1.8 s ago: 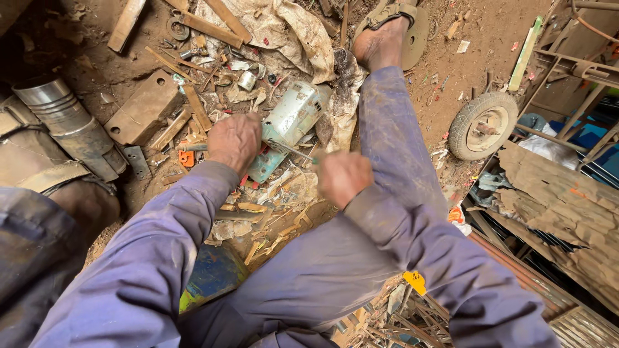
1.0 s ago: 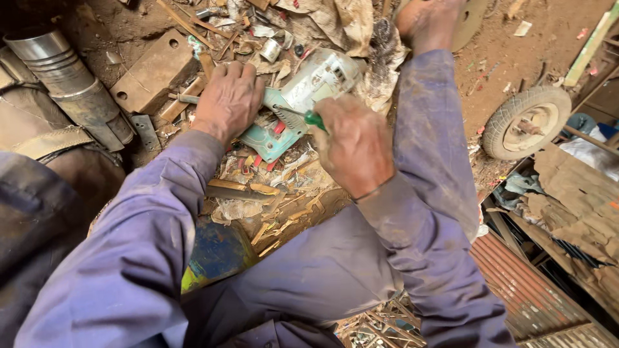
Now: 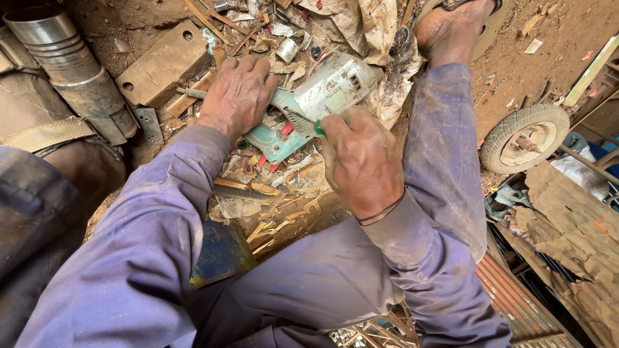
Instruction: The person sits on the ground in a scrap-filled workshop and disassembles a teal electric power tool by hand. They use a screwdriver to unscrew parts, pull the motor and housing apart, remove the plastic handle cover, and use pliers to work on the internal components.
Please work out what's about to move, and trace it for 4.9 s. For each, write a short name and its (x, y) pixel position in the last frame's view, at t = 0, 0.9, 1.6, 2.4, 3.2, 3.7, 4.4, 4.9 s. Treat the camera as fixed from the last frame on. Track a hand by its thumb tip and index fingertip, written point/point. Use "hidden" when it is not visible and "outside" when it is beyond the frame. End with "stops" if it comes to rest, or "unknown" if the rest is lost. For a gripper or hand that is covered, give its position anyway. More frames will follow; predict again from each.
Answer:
teal and silver electric power tool: (305, 103) (305, 105) (305, 104) (308, 105) (312, 92) (343, 100) (299, 89) (302, 89)
green-handled screwdriver: (317, 128) (297, 129) (300, 118) (301, 150) hidden hidden hidden (297, 115)
left hand: (268, 91)/(266, 86) (270, 90)/(267, 86) (269, 89)/(266, 85) (271, 89)/(270, 83) (270, 86)/(270, 82) (302, 114)/(278, 108) (242, 155)/(238, 157) (273, 153)/(262, 145)
right hand: (324, 136)/(326, 128) (303, 149)/(305, 148) (320, 129)/(320, 130) (305, 166)/(310, 164) (278, 140)/(278, 136) (315, 118)/(320, 103) (296, 78)/(326, 85) (302, 75)/(338, 86)

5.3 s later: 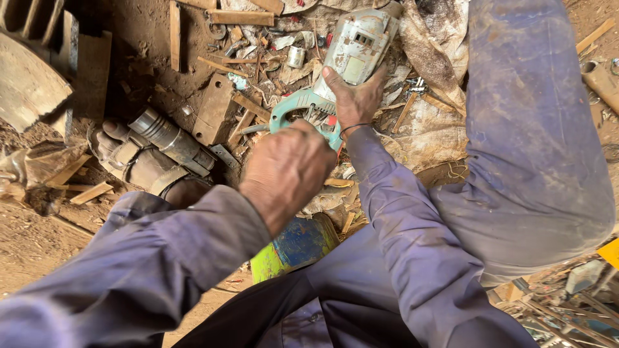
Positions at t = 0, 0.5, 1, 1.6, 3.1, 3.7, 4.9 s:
teal and silver electric power tool: (339, 79) (328, 73) (322, 73) (318, 69) (318, 64) stops
green-handled screwdriver: (309, 115) (312, 117) (286, 121) (296, 121) (291, 117) (277, 116) (288, 114)
left hand: (305, 151)/(290, 152) (306, 150)/(283, 147) (276, 122)/(270, 130) (273, 137)/(279, 119) (285, 153)/(256, 126) (264, 149)/(242, 130) (260, 139)/(256, 125)
right hand: (326, 69)/(373, 56) (310, 70)/(371, 61) (304, 69)/(368, 61) (299, 69)/(361, 61) (299, 62)/(362, 60) stops

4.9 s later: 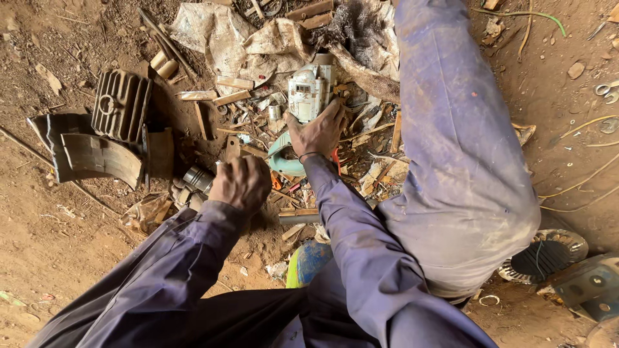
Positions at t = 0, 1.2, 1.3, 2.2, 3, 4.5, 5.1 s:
teal and silver electric power tool: (303, 111) (303, 109) (303, 109) (304, 109) (303, 109) (306, 119) (306, 124)
green-handled screwdriver: (272, 156) (271, 157) (272, 156) (276, 152) (273, 152) hidden (257, 174)
left hand: (250, 178)/(247, 168) (254, 165)/(246, 167) (257, 170)/(248, 165) (251, 170)/(249, 165) (253, 164)/(252, 155) (264, 141)/(258, 132) (252, 173)/(254, 150)
right hand: (288, 115)/(340, 98) (287, 113)/(340, 97) (288, 114)/(339, 99) (287, 114)/(340, 98) (288, 114)/(336, 97) (282, 150)/(275, 150) (258, 144)/(249, 143)

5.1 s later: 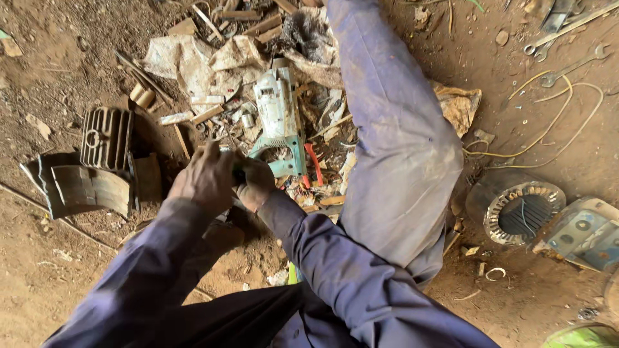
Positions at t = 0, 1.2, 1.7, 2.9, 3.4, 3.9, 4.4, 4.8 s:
teal and silver electric power tool: (279, 124) (282, 123) (282, 122) (271, 132) (271, 131) (244, 141) (240, 155) (227, 204)
left hand: (233, 172)/(231, 150) (220, 180)/(230, 162) (232, 176)/(233, 168) (237, 175)/(223, 188) (217, 227)/(199, 225) (139, 275)/(144, 287) (150, 303)/(152, 310) (150, 257)/(165, 256)
right hand: (237, 148)/(228, 149) (235, 152)/(232, 151) (241, 147)/(237, 154) (240, 156)/(232, 161) (275, 148)/(290, 155) (269, 148)/(290, 128) (278, 158)/(285, 115) (272, 141)/(265, 140)

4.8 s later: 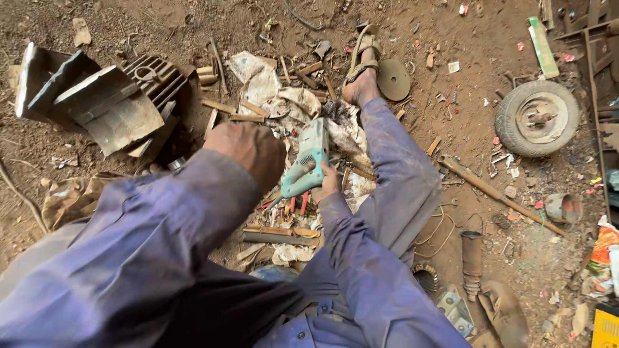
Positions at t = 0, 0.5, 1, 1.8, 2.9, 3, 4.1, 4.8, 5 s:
green-handled screwdriver: hidden hidden hidden (346, 160) (313, 181) (330, 175) (317, 178) (345, 257) (354, 261)
left hand: (270, 152)/(261, 164) (270, 159)/(256, 166) (321, 151)/(316, 138) (296, 143)/(285, 143) (281, 152)/(269, 157) (296, 142)/(286, 148) (289, 162)/(286, 148) (323, 266)/(326, 262) (335, 268)/(341, 261)
right hand: (321, 148)/(311, 146) (299, 173)/(305, 163) (326, 159)/(309, 161) (332, 166)/(332, 170) (318, 182)/(320, 188) (318, 177)/(321, 182) (308, 187)/(312, 192) (351, 271)/(350, 245) (357, 281)/(361, 255)

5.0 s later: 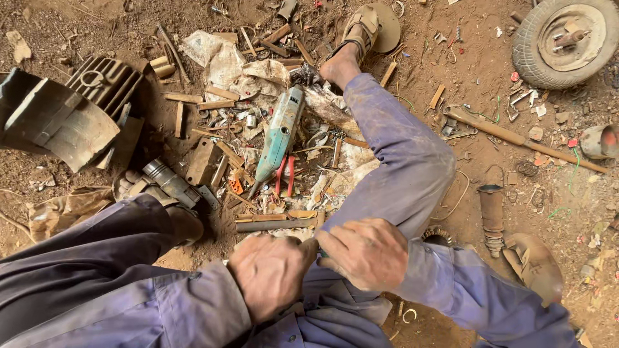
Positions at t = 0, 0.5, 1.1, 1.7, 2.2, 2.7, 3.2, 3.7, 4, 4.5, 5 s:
green-handled screwdriver: (320, 251) (479, 214) (304, 207) (312, 208) (321, 210) (339, 174) (315, 154) (299, 145) (295, 138) (318, 159) (309, 165)
left hand: (297, 264)/(304, 254) (199, 196)/(193, 204) (244, 166)/(243, 156) (264, 171)/(262, 166) (299, 186)/(297, 188) (228, 151)/(224, 161) (272, 165)/(269, 163) (272, 156)/(270, 162) (274, 158)/(270, 157) (278, 163)/(279, 157) (275, 157)/(277, 164)
right hand: (330, 271)/(330, 243) (447, 227)/(452, 200) (312, 227)/(310, 206) (330, 219)/(303, 218) (327, 211)/(314, 217) (348, 182)/(346, 167) (324, 160)/(319, 149) (314, 143)/(318, 145) (311, 130)/(312, 126) (327, 166)/(325, 156) (321, 169)/(313, 159)

